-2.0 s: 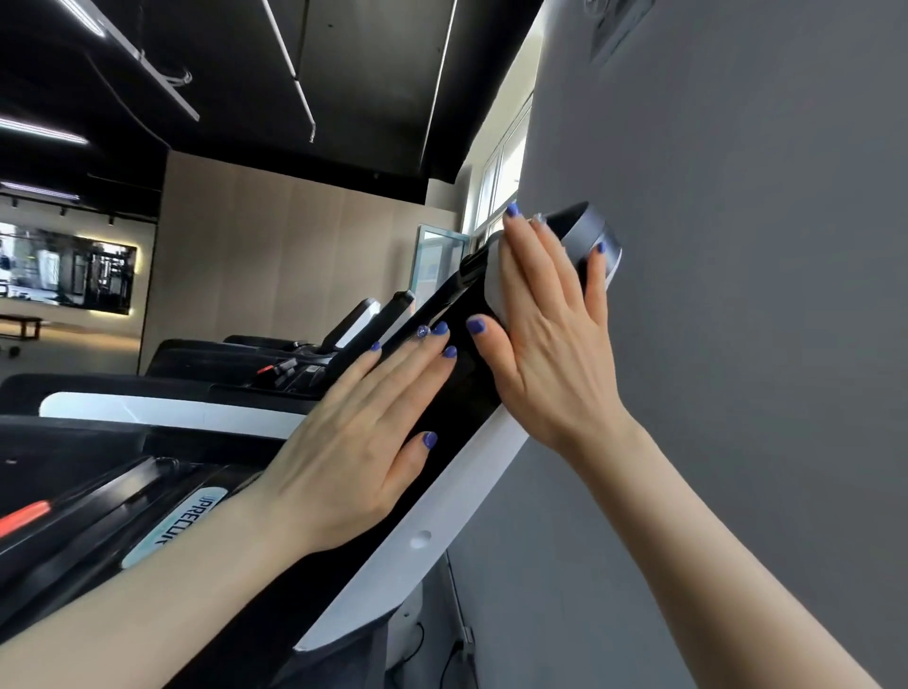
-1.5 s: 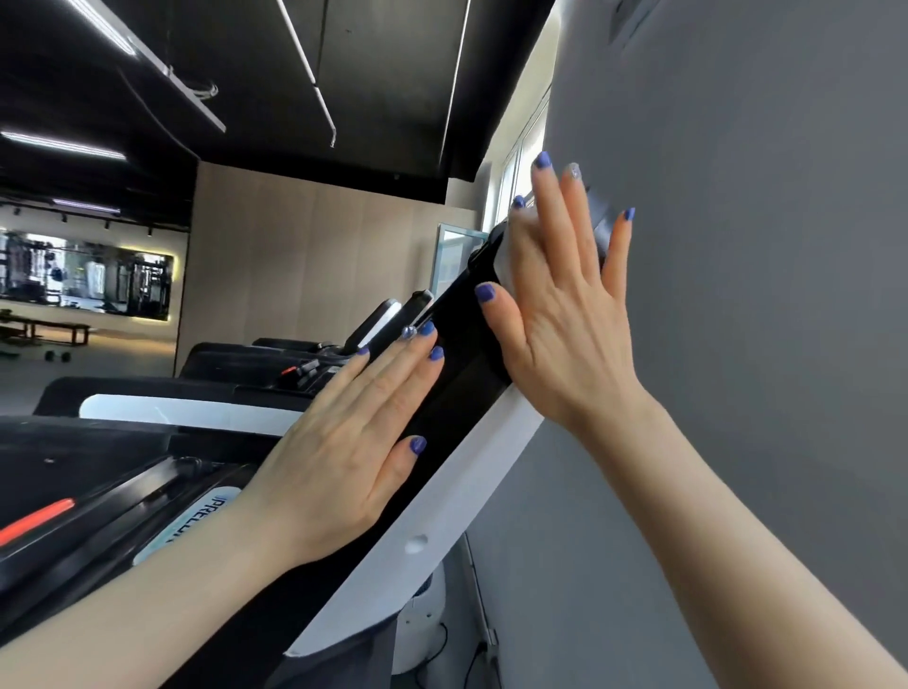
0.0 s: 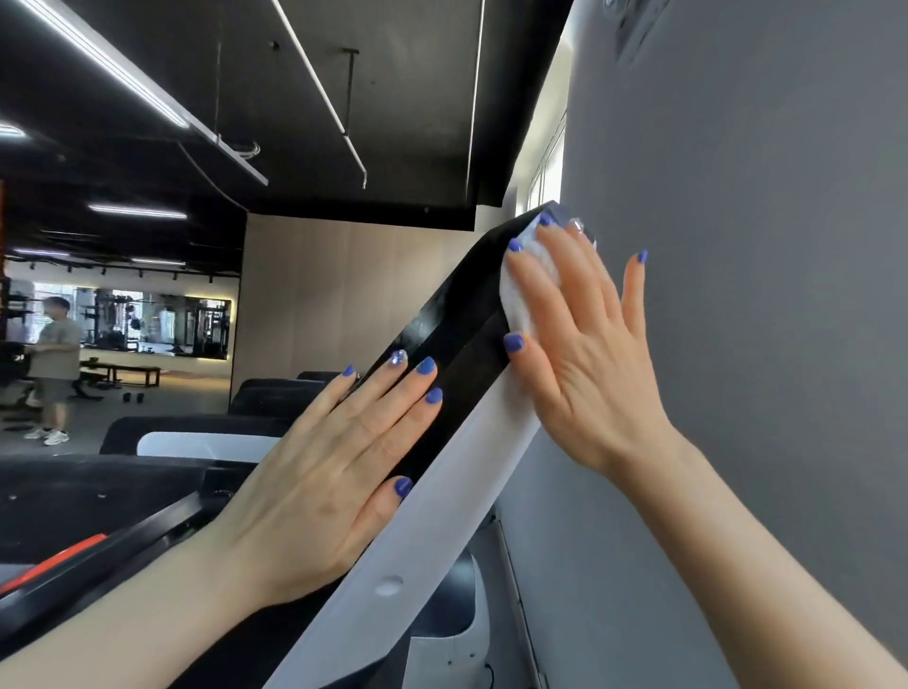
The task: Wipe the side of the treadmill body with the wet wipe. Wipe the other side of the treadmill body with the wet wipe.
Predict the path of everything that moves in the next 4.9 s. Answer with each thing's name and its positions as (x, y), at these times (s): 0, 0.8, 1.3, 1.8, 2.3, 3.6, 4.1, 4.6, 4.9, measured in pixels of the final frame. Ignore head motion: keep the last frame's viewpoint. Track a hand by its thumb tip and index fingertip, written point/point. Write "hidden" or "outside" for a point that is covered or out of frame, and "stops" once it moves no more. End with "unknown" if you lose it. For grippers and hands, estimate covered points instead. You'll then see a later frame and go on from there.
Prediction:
white wet wipe: (525, 277) (547, 374) (518, 417) (512, 442) (499, 467) (469, 541) outside outside outside
left hand: (411, 455)/(430, 375) (407, 464)/(423, 383) (410, 463)/(420, 381) (361, 534)/(384, 454) (360, 534)/(381, 452) (287, 628)/(323, 538) outside outside outside
right hand: (511, 315)/(511, 248) (521, 410)/(521, 338) (488, 466)/(486, 393) (502, 489)/(485, 425) (476, 526)/(458, 464) (455, 560)/(415, 561) outside outside outside

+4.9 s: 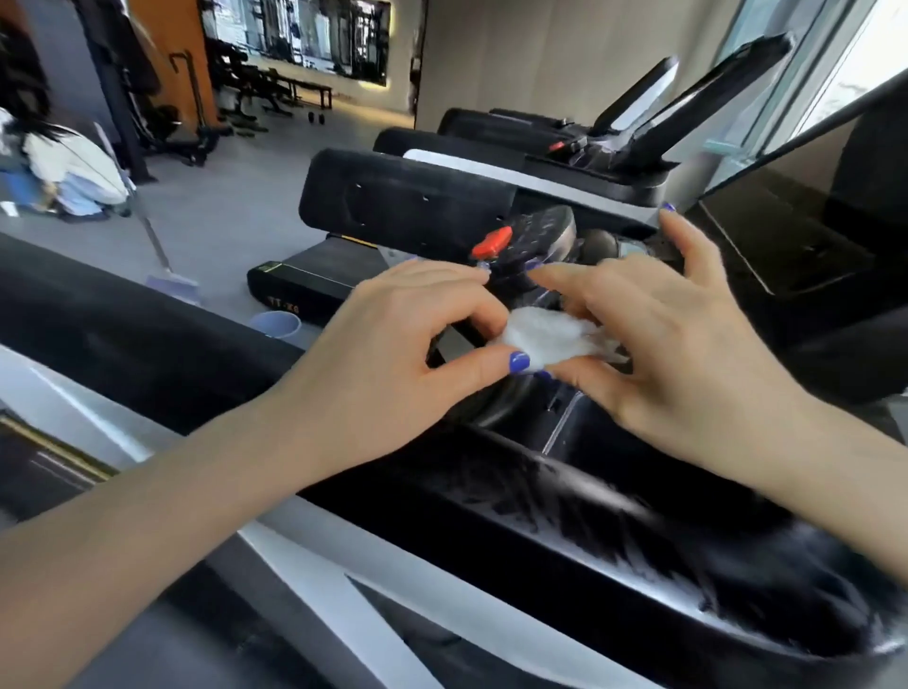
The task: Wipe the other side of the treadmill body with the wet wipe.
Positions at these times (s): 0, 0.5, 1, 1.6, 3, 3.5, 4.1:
white wet wipe: (550, 337) (222, 229) (36, 181) outside (44, 154) (187, 123) (259, 80)
left hand: (519, 352)/(501, 342) (197, 227)/(200, 219) (40, 173)/(46, 169) outside (44, 148)/(47, 147) (190, 120)/(197, 121) (266, 84)/(273, 85)
right hand: (552, 343)/(545, 272) (190, 233)/(240, 199) (2, 152)/(38, 171) outside (50, 149)/(52, 149) (189, 123)/(183, 118) (255, 74)/(253, 73)

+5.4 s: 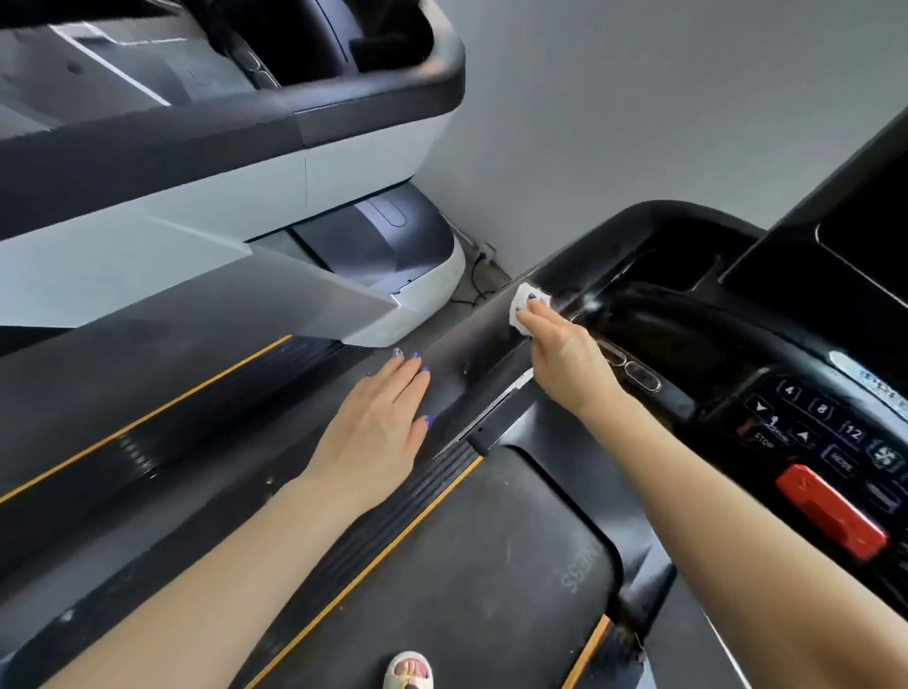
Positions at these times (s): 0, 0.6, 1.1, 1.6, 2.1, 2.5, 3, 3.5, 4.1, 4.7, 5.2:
white wet wipe: (528, 305) (546, 285) (531, 321) (515, 294) (504, 352) (491, 307) (484, 354) (470, 372) (452, 395) (435, 339) (409, 436)
left hand: (415, 418)/(417, 377) (421, 414)/(418, 368) (421, 416)/(420, 369) (395, 433)/(392, 381) (394, 434)/(392, 380) (394, 434)/(391, 383) (337, 471)/(321, 412) (333, 471)/(318, 416) (331, 484)/(321, 424) (277, 518)/(274, 453) (275, 518)/(274, 454)
right hand: (548, 351)/(523, 325) (505, 297)/(499, 286) (491, 353)/(510, 308) (472, 307)/(473, 315) (459, 397)/(475, 340) (440, 322)/(442, 329) (440, 398)/(446, 344) (400, 319)/(412, 341) (398, 437)/(421, 371) (376, 345)/(393, 376) (346, 481)/(373, 411)

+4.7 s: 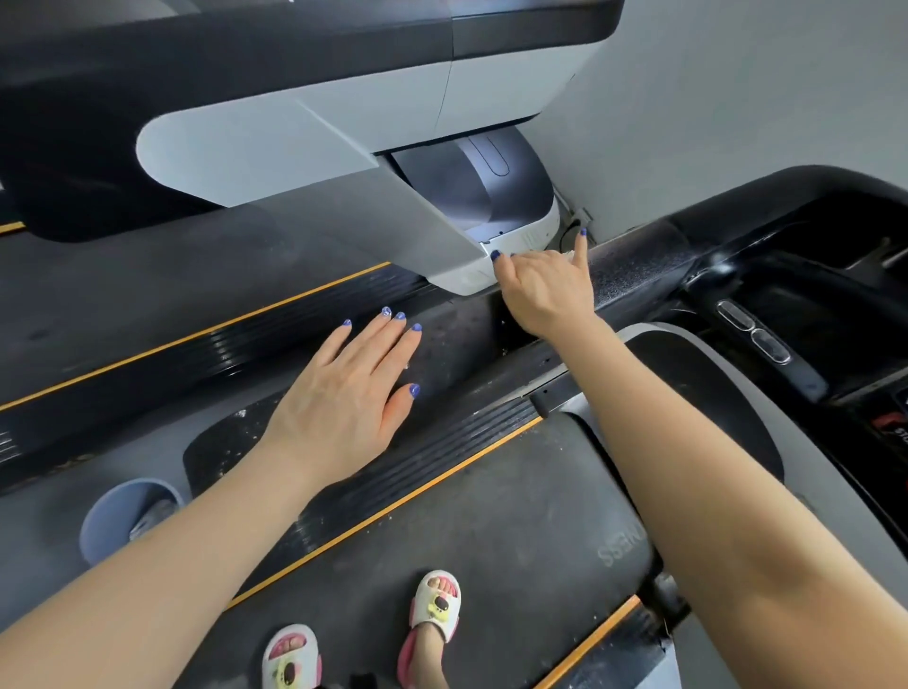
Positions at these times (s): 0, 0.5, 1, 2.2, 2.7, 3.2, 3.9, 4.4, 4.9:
white wet wipe: (565, 259) (532, 338) (530, 285) (474, 353) (481, 300) (418, 393) (396, 375) (389, 338) (332, 432)
left hand: (405, 380)/(404, 328) (405, 379)/(405, 329) (389, 396)/(392, 342) (327, 422)/(331, 359) (308, 433)/(308, 370) (283, 452)/(272, 382) (260, 484)/(249, 406) (251, 515)/(233, 432) (243, 522)/(224, 443)
right hand: (507, 252)/(511, 290) (468, 365)/(497, 311) (480, 294)/(483, 277) (421, 375)/(452, 321) (419, 297)/(421, 315) (372, 434)/(391, 372) (335, 402)/(367, 342) (318, 351)/(342, 350) (280, 488)/(308, 411)

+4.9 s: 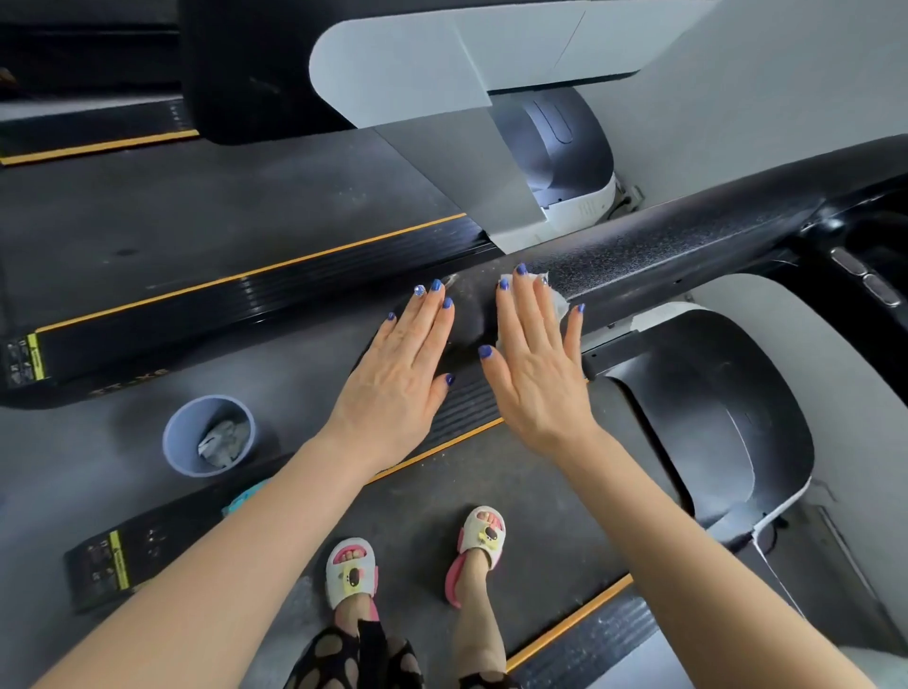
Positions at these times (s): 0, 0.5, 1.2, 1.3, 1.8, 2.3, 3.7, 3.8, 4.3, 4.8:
white wet wipe: (536, 298) (541, 255) (519, 256) (510, 281) (485, 293) (459, 307) (446, 327) (439, 326) (414, 349) (407, 370)
left hand: (443, 373)/(439, 302) (429, 384)/(426, 313) (418, 398)/(411, 329) (418, 399)/(408, 327) (414, 398)/(411, 330) (402, 385)/(402, 322) (432, 355)/(417, 306) (443, 348)/(408, 305) (423, 370)/(379, 336) (417, 379)/(372, 349)
right hand: (489, 342)/(509, 282) (487, 268)/(486, 260) (453, 271)/(460, 261) (448, 315)/(456, 267) (452, 262)/(447, 266) (448, 295)/(437, 252) (489, 221)/(494, 240) (482, 224)/(491, 242) (449, 254)/(450, 258) (444, 265)/(445, 250)

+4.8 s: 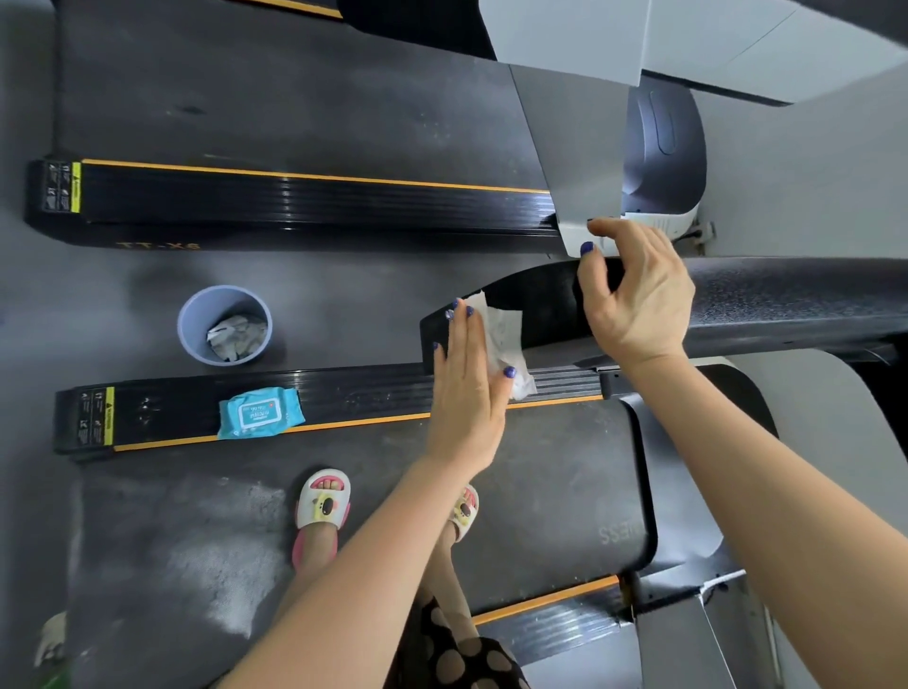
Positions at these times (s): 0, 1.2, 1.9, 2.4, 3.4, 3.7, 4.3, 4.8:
white wet wipe: (499, 341) (862, 437) outside outside outside (891, 336) (831, 347) (829, 351)
left hand: (509, 354)/(468, 306) (816, 392)/(842, 397) outside outside (894, 312)/outside stops
right hand: (595, 246)/(593, 230) outside outside/(907, 445) outside outside (884, 343)/(883, 337) (863, 356)/(829, 341) (804, 358)/(850, 349)

